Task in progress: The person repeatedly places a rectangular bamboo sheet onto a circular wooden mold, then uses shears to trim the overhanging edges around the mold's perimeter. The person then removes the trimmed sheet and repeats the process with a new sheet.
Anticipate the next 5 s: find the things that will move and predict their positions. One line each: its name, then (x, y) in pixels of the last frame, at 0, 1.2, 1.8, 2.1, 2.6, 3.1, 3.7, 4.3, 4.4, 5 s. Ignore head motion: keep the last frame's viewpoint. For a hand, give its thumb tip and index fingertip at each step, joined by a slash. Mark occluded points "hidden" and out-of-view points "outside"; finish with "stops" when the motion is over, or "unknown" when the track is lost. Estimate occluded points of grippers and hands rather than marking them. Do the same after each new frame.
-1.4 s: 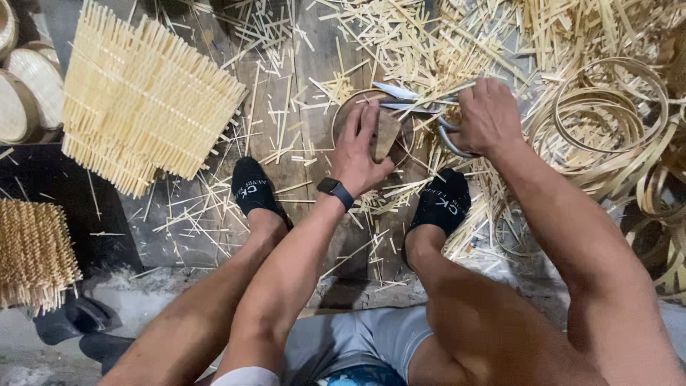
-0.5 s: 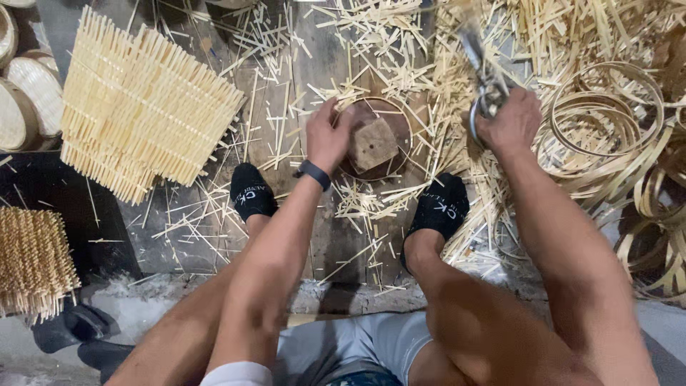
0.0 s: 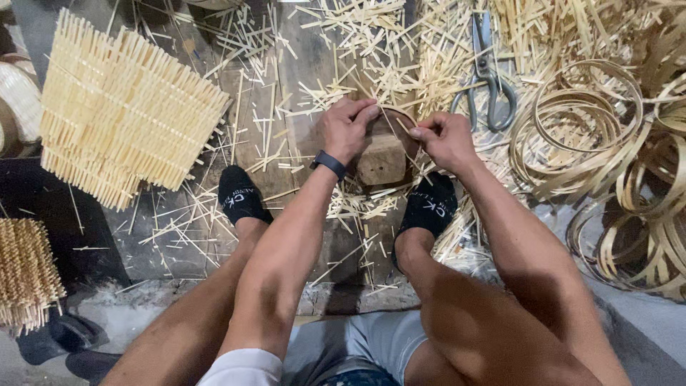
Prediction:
round wooden mold: (382, 148) (374, 136) (394, 144) (394, 143) (419, 168) (414, 161) (418, 162) (374, 117) (365, 116) (375, 142)
round woven bamboo tray: (379, 146) (373, 138) (388, 125) (389, 120) (329, 119) outside outside hidden hidden hidden
left hand: (377, 106)/(375, 96) (356, 153)/(358, 150) (388, 135)/(372, 109) (376, 127)/(374, 110) (359, 135)/(334, 102) (243, 28)/outside outside (315, 66)/(336, 41) (302, 73)/(325, 46) (206, 148)/(152, 100)
right hand: (411, 132)/(416, 131) (408, 164)/(407, 164) (390, 147)/(399, 126) (393, 149)/(397, 121) (442, 176)/(422, 154) (436, 172)/(422, 140) (440, 170)/(424, 151) (394, 126)/(384, 113) (387, 127)/(380, 111) (401, 134)/(397, 131)

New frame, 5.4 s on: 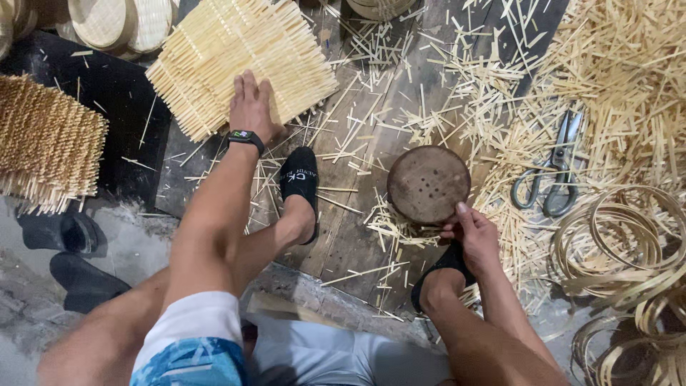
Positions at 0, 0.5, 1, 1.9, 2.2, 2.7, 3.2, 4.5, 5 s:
woven bamboo sheet: (266, 64) (236, 45) (443, 195) (436, 180) (444, 181) stops
thin bamboo ring: (638, 227) (638, 227) (638, 227) (638, 227) (627, 254) outside hidden (481, 188) (452, 179)
left hand: (285, 129)/(265, 79) (236, 68)/(248, 60) (404, 235)/(419, 214) (381, 174)/(379, 162) (373, 156)/(352, 134) (384, 126)/(368, 97) (493, 214)/(494, 194) (406, 125)/(428, 138) (411, 130)/(412, 143)
right hand: (462, 207)/(451, 220) (477, 210)/(462, 212) (464, 208)/(470, 197) (487, 195)/(506, 189) (567, 251)/(576, 256) (685, 280)/outside outside (598, 187)/(543, 186) (510, 180)/(496, 186)

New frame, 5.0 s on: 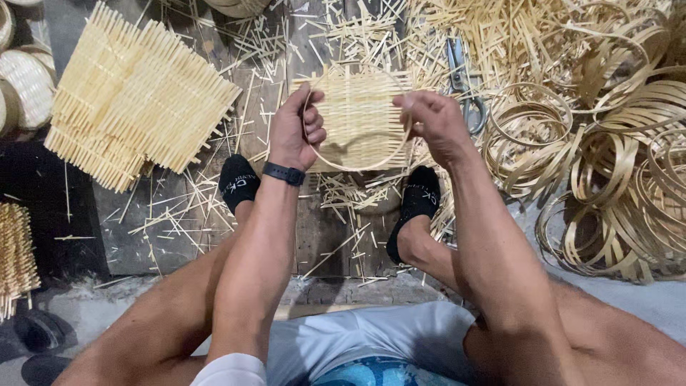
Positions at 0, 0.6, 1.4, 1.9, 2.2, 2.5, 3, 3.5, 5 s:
metal shears: (461, 83) (461, 83) (461, 83) (461, 83) (461, 83) (461, 83) (461, 83) (461, 83) (474, 60)
woven bamboo sheet: (355, 120) (355, 120) (355, 120) (352, 121) (363, 112) (364, 112) (351, 121) (368, 108) (348, 110)
left hand: (308, 91)/(314, 102) (315, 126)/(309, 119) (318, 126)/(310, 122) (323, 112)/(314, 106) (349, 90)/(350, 84) (349, 88)/(349, 85) (350, 85)/(347, 98) (355, 120)/(353, 93) (363, 148)/(338, 106)
right hand: (406, 100)/(399, 111) (391, 120)/(395, 109) (386, 111)/(390, 105) (371, 138)/(380, 110) (332, 174)/(337, 129) (333, 173)/(336, 129) (361, 85)/(366, 109) (501, 117)/(516, 122) (463, 77)/(468, 89)

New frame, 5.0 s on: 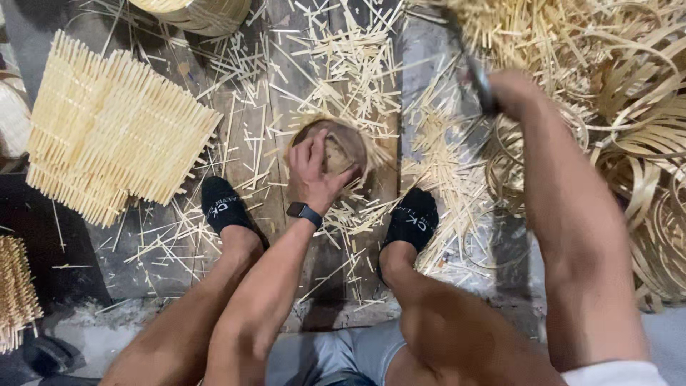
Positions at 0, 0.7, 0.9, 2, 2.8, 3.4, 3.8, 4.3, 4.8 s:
metal shears: (478, 73) (406, 141) (408, 138) (402, 130) (405, 129) (406, 130) (411, 131) (409, 130) (455, 102)
round wooden mold: (332, 152) (344, 145) (345, 146) (345, 146) (341, 147) (342, 145) (343, 143) (346, 148) (348, 153)
woven bamboo sheet: (332, 145) (342, 138) (342, 139) (344, 141) (339, 143) (342, 140) (343, 143) (346, 148) (348, 153)
thin bamboo ring: (330, 152) (342, 145) (343, 146) (345, 146) (339, 147) (342, 145) (343, 143) (346, 148) (348, 153)
left hand: (355, 172)/(325, 130) (371, 161)/(327, 127) (367, 164)/(326, 125) (362, 162)/(323, 124) (366, 159)/(334, 122) (361, 174)/(340, 119) (359, 162)/(320, 117) (345, 174)/(355, 125) (323, 114)/(310, 103)
right hand: (466, 87)/(472, 99) (422, 157)/(443, 148) (415, 151)/(440, 137) (413, 144)/(435, 124) (412, 144)/(437, 127) (423, 140)/(441, 134) (418, 143)/(439, 128) (417, 145)/(443, 129) (437, 129)/(459, 119)

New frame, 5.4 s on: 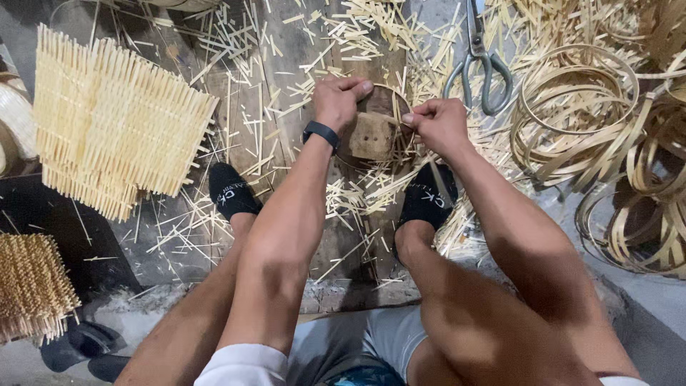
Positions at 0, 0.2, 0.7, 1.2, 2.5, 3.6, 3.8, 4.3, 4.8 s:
round wooden mold: (374, 127) (372, 125) (376, 123) (372, 114) (410, 155) (406, 146) (386, 127) (343, 110) (341, 113)
woven bamboo sheet: (374, 125) (372, 124) (376, 124) (372, 116) (319, 92) outside outside stops
woven bamboo sheet: (153, 120) (153, 120) (153, 120) (153, 120) (153, 120) (153, 120) (153, 120) (153, 120) (126, 94)
thin bamboo ring: (374, 125) (372, 124) (376, 124) (372, 116) (319, 92) outside outside stops
left hand: (372, 82)/(363, 77) (325, 83)/(320, 80) (337, 115)/(332, 112) (353, 141)/(358, 142) (350, 135)/(351, 113) outside (321, 67)/(314, 75) (189, 107)/(156, 74) (188, 141)/(153, 109)
right hand: (405, 117)/(409, 116) (454, 88)/(452, 85) (411, 127)/(413, 131) (409, 135)/(410, 131) (438, 156)/(419, 138) (437, 143)/(418, 130) (425, 117)/(397, 108) (399, 117)/(393, 130) (405, 125)/(396, 136)

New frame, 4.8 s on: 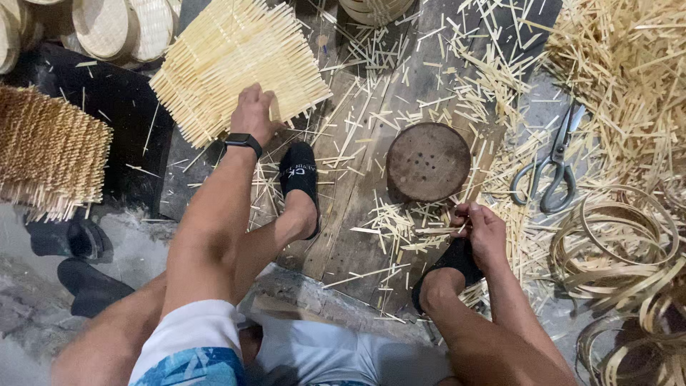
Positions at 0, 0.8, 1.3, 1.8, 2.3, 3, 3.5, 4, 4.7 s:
woven bamboo sheet: (263, 66) (260, 66) (416, 140) (436, 173) (437, 182) stops
thin bamboo ring: (629, 225) (629, 225) (629, 225) (629, 225) (629, 225) (531, 205) (483, 248) (464, 149) (435, 151)
left hand: (283, 125)/(274, 88) (273, 120)/(272, 89) (379, 174)/(395, 164) (386, 165)/(375, 143) (353, 148)/(334, 130) (489, 173)/(512, 181) (468, 145)/(456, 212) (400, 114)/(426, 126) (393, 134)/(399, 126)
right hand: (472, 201)/(458, 206) (476, 205)/(461, 208) (506, 196)/(486, 193) (458, 190)/(464, 183) (557, 241)/(583, 233) (645, 271)/(679, 242) (472, 222)/(483, 217) (589, 169)/(535, 185) (487, 173)/(491, 169)

